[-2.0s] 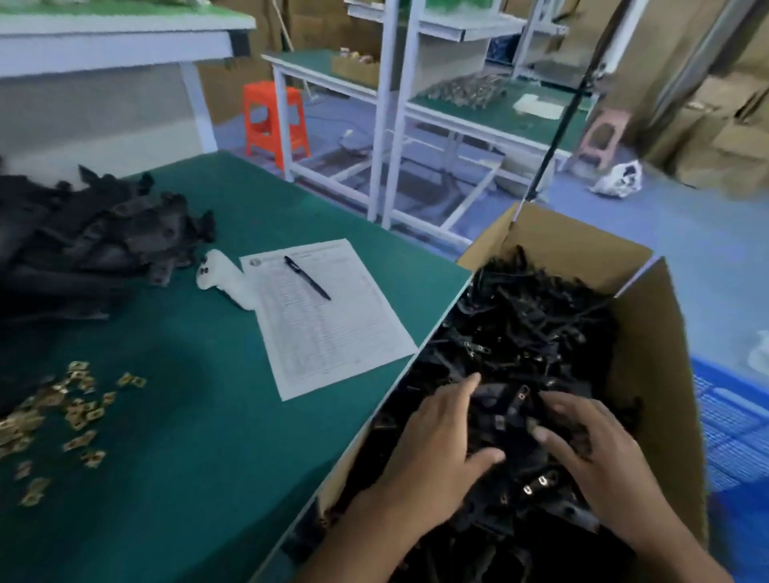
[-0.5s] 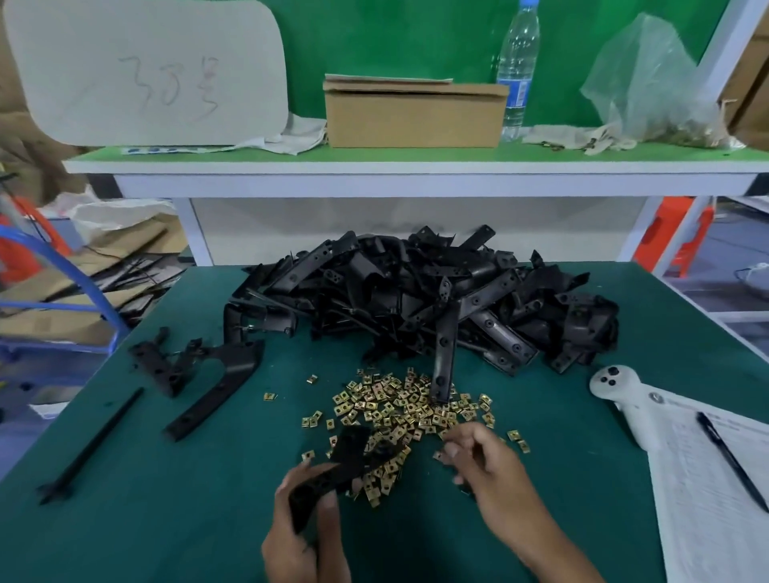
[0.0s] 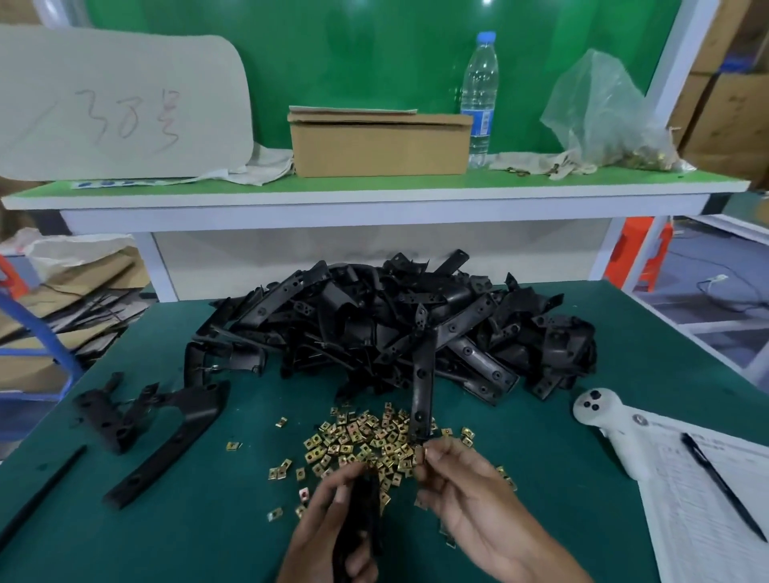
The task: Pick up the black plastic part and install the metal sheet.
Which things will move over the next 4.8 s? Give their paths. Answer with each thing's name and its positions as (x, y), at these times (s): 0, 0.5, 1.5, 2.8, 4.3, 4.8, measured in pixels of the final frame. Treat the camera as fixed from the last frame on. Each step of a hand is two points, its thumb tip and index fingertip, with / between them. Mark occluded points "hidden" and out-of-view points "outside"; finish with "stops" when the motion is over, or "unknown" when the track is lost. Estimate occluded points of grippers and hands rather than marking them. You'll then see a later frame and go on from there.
black plastic part: (359, 523) hidden hidden (341, 511) (365, 523) (368, 526)
brass metal clip: (419, 454) hidden hidden (398, 470) (391, 492) (391, 502)

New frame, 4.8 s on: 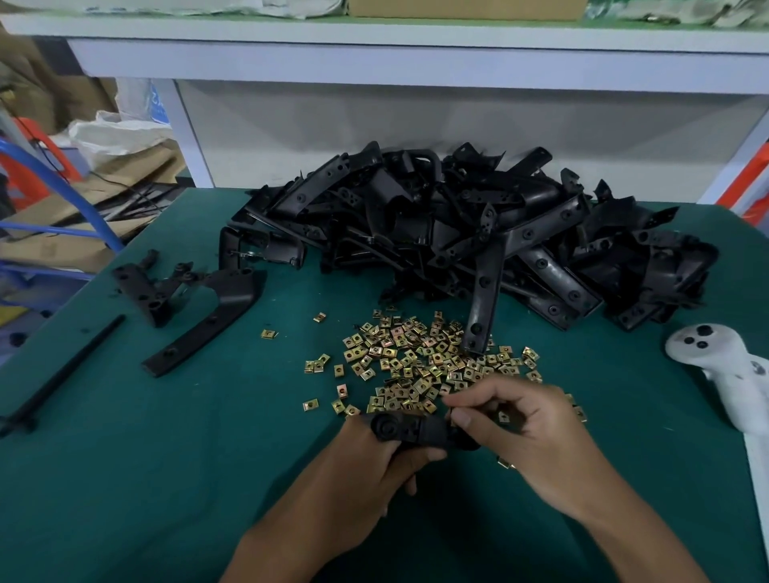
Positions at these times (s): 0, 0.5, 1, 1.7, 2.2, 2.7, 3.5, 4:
black plastic part: (417, 433) (403, 419) (382, 403) (425, 440) hidden hidden (446, 462) (439, 478)
brass metal clip: (448, 411) (434, 405) (386, 361) (458, 425) hidden hidden (488, 459) hidden
brass metal clip: hidden hidden hidden (458, 377) hidden hidden (438, 422) (432, 433)
left hand: (439, 445)/(447, 437) (421, 411)/(437, 420) (381, 384)/(409, 401) (456, 438)/(471, 441) unknown
right hand: (457, 416)/(446, 403) (447, 409)/(429, 388) (423, 432)/(416, 423) (461, 383)/(453, 371) unknown

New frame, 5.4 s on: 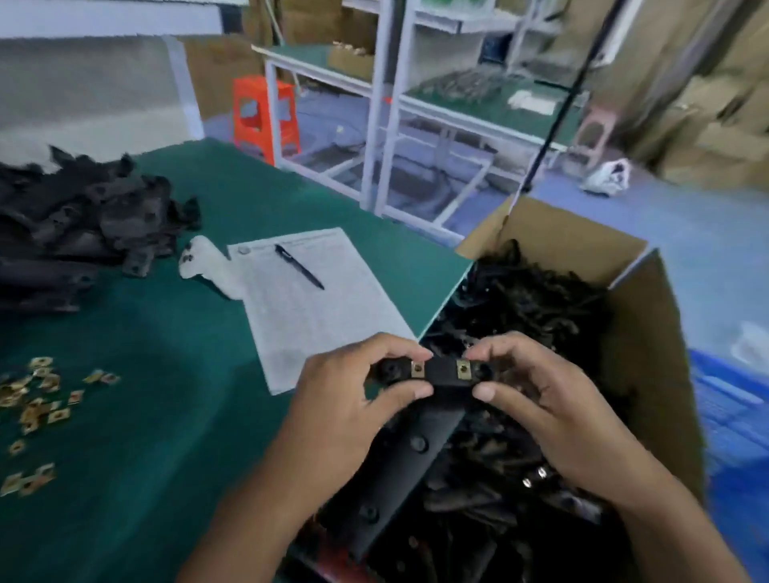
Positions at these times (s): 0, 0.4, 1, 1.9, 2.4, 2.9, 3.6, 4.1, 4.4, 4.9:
black plastic part: (423, 421) (530, 434) hidden hidden hidden hidden hidden hidden hidden hidden
brass metal clip: (464, 369) (545, 433) hidden hidden hidden hidden hidden hidden hidden hidden
left hand: (429, 387)/(432, 354) (509, 415)/(500, 361) outside outside outside outside outside outside outside outside
right hand: (470, 380)/(457, 353) (563, 424)/(566, 391) outside outside outside outside outside outside outside outside

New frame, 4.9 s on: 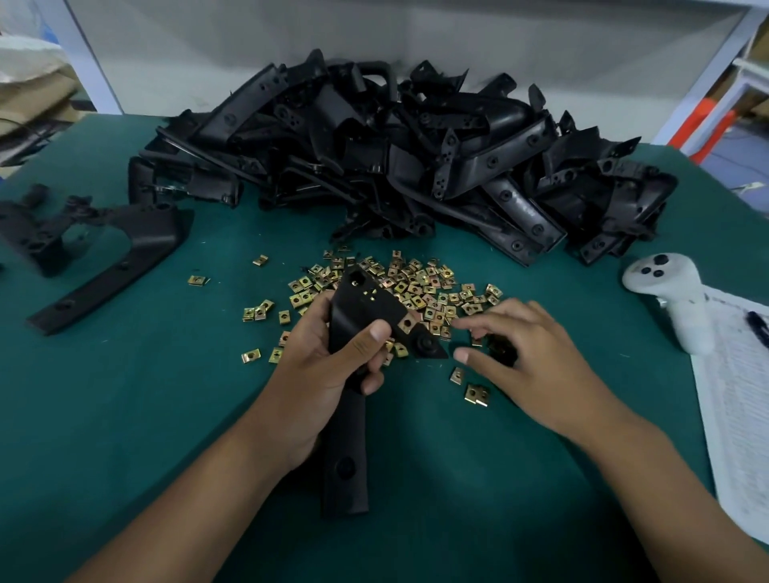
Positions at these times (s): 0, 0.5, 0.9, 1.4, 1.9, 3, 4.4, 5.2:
black plastic part: (354, 355) (370, 373) (390, 389) (384, 390) (385, 393) (383, 377) outside hidden
brass metal clip: (408, 323) (432, 354) (449, 394) (450, 396) (451, 400) (441, 338) outside hidden
brass metal clip: hidden (457, 323) (450, 323) (441, 341) (443, 345) (401, 309) outside hidden
left hand: (388, 328)/(375, 318) (413, 354)/(400, 331) (409, 343)/(426, 329) (412, 346)/(428, 331) (414, 349)/(429, 334) (388, 319)/(394, 307) outside (457, 347)/(459, 345)
right hand: (458, 358)/(450, 328) (468, 320)/(455, 326) (455, 328)/(440, 307) (449, 339)/(434, 331) (451, 340)/(447, 335) (431, 358)/(439, 311) outside unknown

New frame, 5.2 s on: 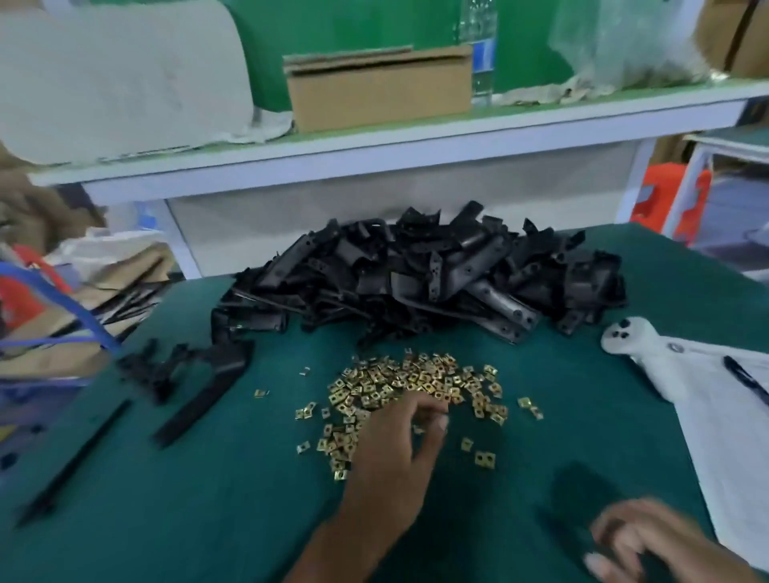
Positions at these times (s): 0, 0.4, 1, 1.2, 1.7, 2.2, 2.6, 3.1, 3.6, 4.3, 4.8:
black plastic part: (348, 252) (348, 252) (314, 273) (314, 340) (384, 407) (395, 435) (395, 445) (396, 447) (397, 455) stops
brass metal clip: hidden hidden hidden hidden (477, 366) (465, 372) (467, 372) (467, 372) (433, 400) (433, 410) (430, 415)
brass metal clip: hidden hidden hidden hidden (487, 393) (475, 389) (477, 393) (476, 406) hidden hidden hidden
left hand: (446, 415)/(450, 414) (390, 307)/(368, 282) (324, 318)/(301, 298) (354, 360)/(334, 341) (425, 457)/(386, 378) (418, 438)/(403, 417) (411, 429)/(408, 420) (411, 421)/(411, 417) (419, 433)/(407, 421) (415, 429)/(402, 416) (415, 426)/(402, 415)

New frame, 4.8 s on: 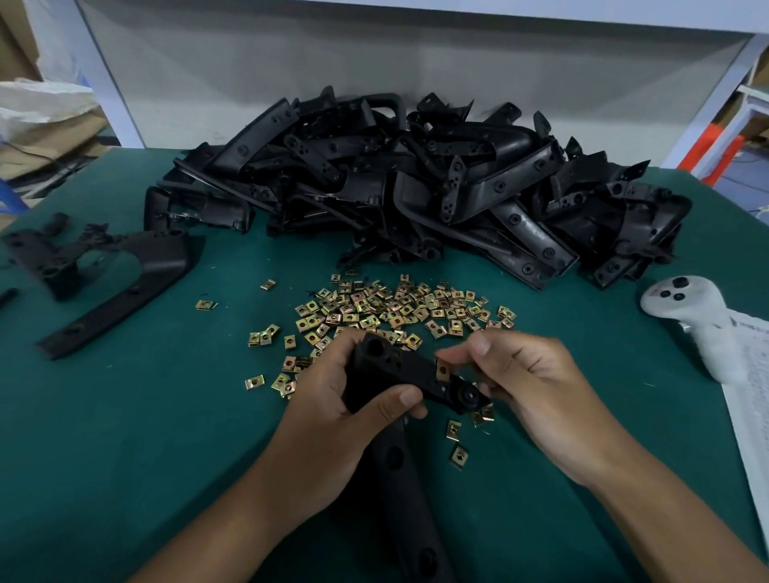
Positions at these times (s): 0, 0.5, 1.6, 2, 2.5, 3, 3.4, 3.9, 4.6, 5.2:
black plastic part: (382, 418) (385, 417) (395, 433) (394, 433) (409, 443) (406, 444) (404, 445) (406, 446) (401, 440) (397, 419)
brass metal clip: (442, 370) (443, 380) (457, 404) (458, 406) (470, 418) (470, 425) (471, 423) (475, 427) (456, 393) (440, 365)
brass metal clip: hidden (484, 357) (467, 366) (461, 360) (441, 362) (436, 371) (435, 372) (435, 376) (428, 376) (390, 348)
left hand: (419, 384)/(400, 365) (419, 389)/(406, 368) (434, 407)/(415, 382) (433, 410)/(414, 386) (429, 400)/(434, 389) (434, 405)/(425, 387) (430, 409)/(421, 387) (435, 409)/(418, 382) (426, 400)/(411, 379) (396, 364)/(398, 342)
right hand: (480, 332)/(435, 347) (471, 384)/(447, 330) (467, 365)/(433, 330) (467, 364)/(439, 327) (448, 367)/(432, 355) (446, 377)/(437, 369) (448, 375)/(439, 372) (444, 375)/(434, 379) (447, 370)/(432, 381) (462, 400)/(456, 347)

